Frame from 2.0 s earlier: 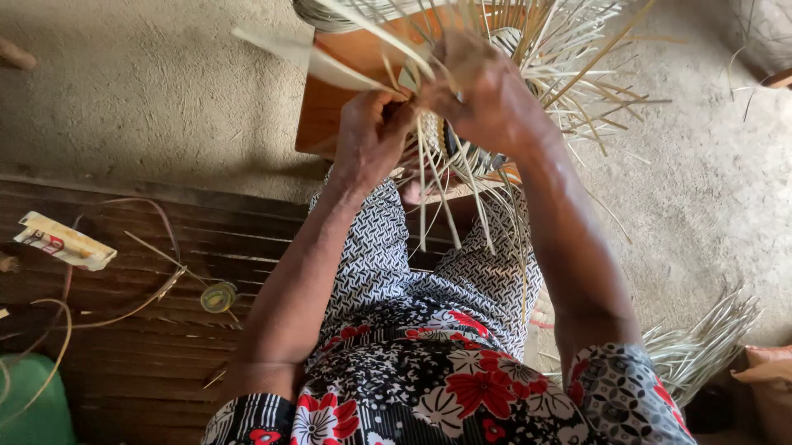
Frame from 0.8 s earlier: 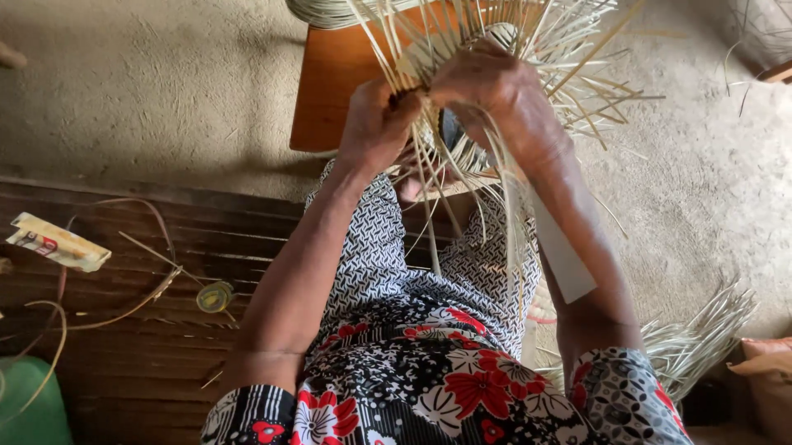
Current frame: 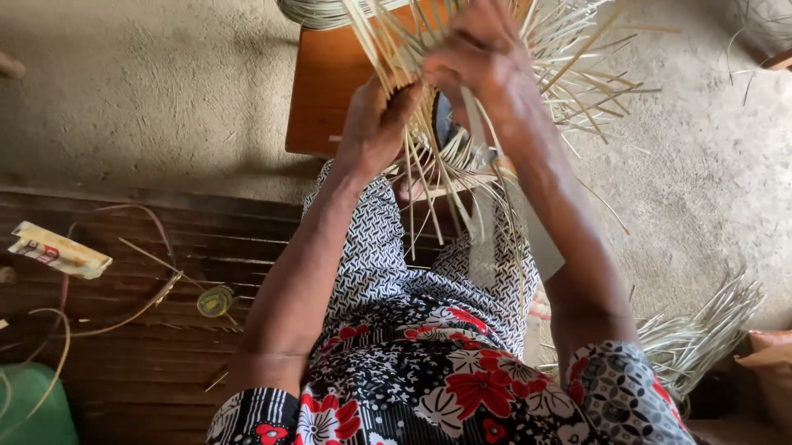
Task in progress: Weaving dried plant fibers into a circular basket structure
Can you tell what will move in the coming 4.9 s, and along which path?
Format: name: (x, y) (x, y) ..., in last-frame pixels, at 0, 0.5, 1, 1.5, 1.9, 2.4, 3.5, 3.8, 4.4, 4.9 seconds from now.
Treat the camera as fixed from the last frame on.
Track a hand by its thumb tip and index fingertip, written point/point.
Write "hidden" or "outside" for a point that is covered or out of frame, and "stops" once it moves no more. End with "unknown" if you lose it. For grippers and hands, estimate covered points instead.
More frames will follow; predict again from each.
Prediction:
partly woven fiber basket: (468, 94) (470, 95) (470, 94) (470, 97) (472, 96) (473, 97) (484, 101) (492, 97) (494, 97) (484, 101)
left hand: (412, 88)/(422, 87) (420, 86)/(424, 91) (423, 78)/(422, 104) (429, 92)/(427, 91) (425, 78)/(428, 92) (426, 84)/(429, 85) (436, 81)/(422, 105) (444, 83)/(445, 79) (435, 65)/(427, 82) (411, 101)/(408, 100)
right hand: (430, 52)/(436, 72) (424, 81)/(429, 77) (429, 98)/(429, 102) (472, 67)/(469, 76) (419, 52)/(429, 47) (437, 70)/(443, 88) unknown

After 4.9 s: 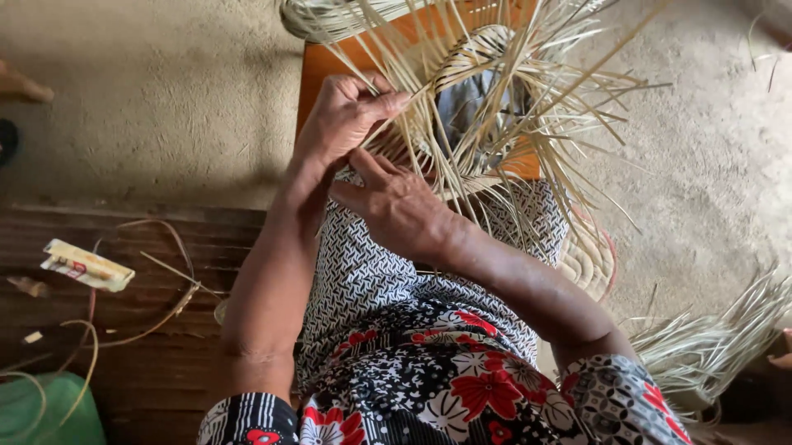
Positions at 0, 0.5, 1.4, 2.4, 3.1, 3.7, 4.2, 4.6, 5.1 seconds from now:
partly woven fiber basket: (473, 101) (468, 101) (457, 96) (453, 101) (453, 97) (455, 95) stops
left hand: (401, 105)/(399, 103) (399, 108)/(397, 108) (389, 118)/(390, 110) (391, 109)/(393, 116) (394, 105)/(394, 112) (396, 103)/(397, 107) (399, 97)/(401, 87) (403, 100)/(409, 90) (406, 92)/(413, 91)
right hand: (367, 204)/(336, 192) (391, 185)/(350, 173) (413, 97)/(406, 95) (403, 96)/(411, 113) (397, 101)/(409, 111) (402, 89)/(409, 95) (400, 84)/(399, 56) (400, 68)/(405, 79) (420, 65)/(414, 82)

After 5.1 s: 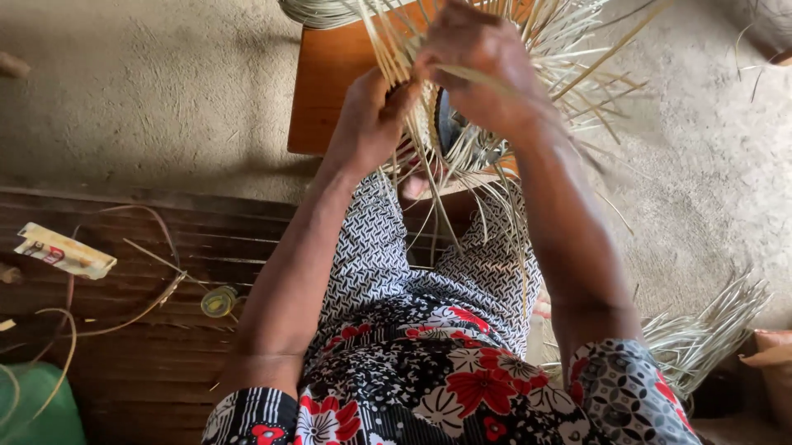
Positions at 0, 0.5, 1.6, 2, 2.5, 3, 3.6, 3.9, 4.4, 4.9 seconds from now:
partly woven fiber basket: (470, 94) (468, 95) (471, 98) (475, 96) (476, 99) (478, 95) (484, 96) (487, 96) (488, 97) (478, 101)
left hand: (414, 88)/(422, 87) (417, 82)/(414, 97) (426, 79)/(430, 73) (425, 75)/(425, 68) (435, 79)/(431, 89) (434, 74)/(437, 47) (445, 69)/(430, 24) (433, 64)/(415, 74) (396, 118)/(396, 126) (389, 120)/(392, 119)
right hand: (432, 60)/(425, 78) (441, 78)/(438, 92) (428, 69)/(435, 51) (461, 85)/(449, 79) (464, 63)/(473, 73) outside/(519, 2) (454, 52)/(445, 56) (436, 72)/(408, 83) (391, 156)/(352, 158) (399, 105)/(403, 99)

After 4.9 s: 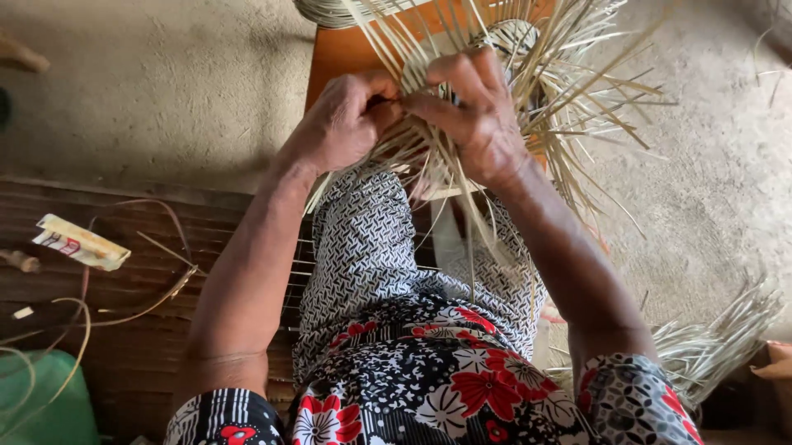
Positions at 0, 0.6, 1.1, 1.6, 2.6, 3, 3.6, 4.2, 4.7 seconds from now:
left hand: (394, 118)/(396, 117) (396, 113)/(397, 114) (405, 103)/(394, 88) (403, 99)/(408, 96) (404, 91)/(408, 86) (407, 93)/(414, 104) (411, 89)/(416, 96) (416, 83)/(416, 95) (415, 75)/(406, 98)
right hand: (402, 103)/(407, 96) (415, 87)/(425, 109) (420, 76)/(402, 68) (407, 67)/(411, 60) (412, 84)/(419, 80) (419, 91)/(425, 101) (415, 82)/(426, 96) (421, 82)/(432, 91) (429, 74)/(433, 76)

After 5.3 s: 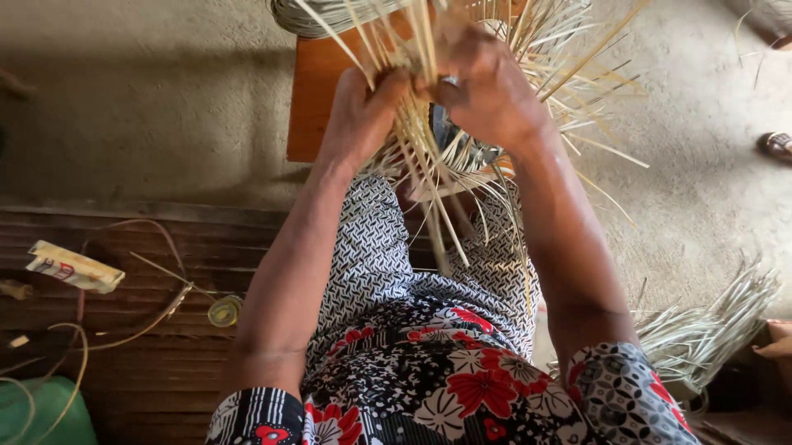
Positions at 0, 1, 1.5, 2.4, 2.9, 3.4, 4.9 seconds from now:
partly woven fiber basket: (465, 96) (466, 97) (464, 94) (461, 95) (500, 99) (450, 89) (450, 89)
left hand: (408, 78)/(411, 92) (418, 79)/(424, 69) (414, 84)/(412, 91) (390, 42)/(367, 38) (403, 73)/(412, 72) (285, 241)/(286, 234) outside/(283, 1)
right hand: (433, 84)/(436, 92) (423, 57)/(422, 49) (424, 69)/(430, 73) (410, 157)/(429, 152) (475, 154)/(487, 147) (553, 173)/(556, 174) (562, 218)/(560, 224)

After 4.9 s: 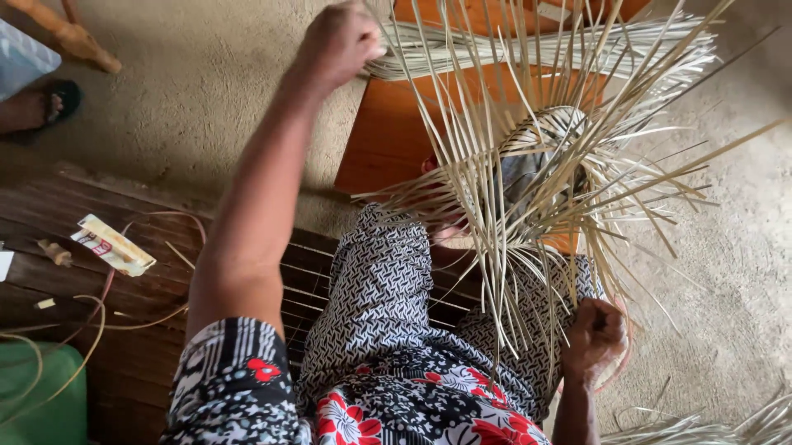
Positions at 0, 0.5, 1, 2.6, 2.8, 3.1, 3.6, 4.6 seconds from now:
partly woven fiber basket: (535, 173) (535, 173) (535, 173) (535, 173) (535, 173) (535, 173) (535, 173) (499, 172)
long thin fiber strand: (389, 52) (122, 90) (266, 286) (396, 168) (449, 188) (623, 255) (703, 219) (449, 138)
left hand: (371, 45)/(364, 51) outside (447, 255)/(450, 252) (228, 114)/(216, 135) (238, 123)/(241, 122) (549, 268)/(567, 198) (399, 220)/(402, 222) (424, 155)/(427, 152)
right hand: (588, 302)/(586, 308) (767, 375)/(780, 364) (488, 251)/(465, 239) unknown

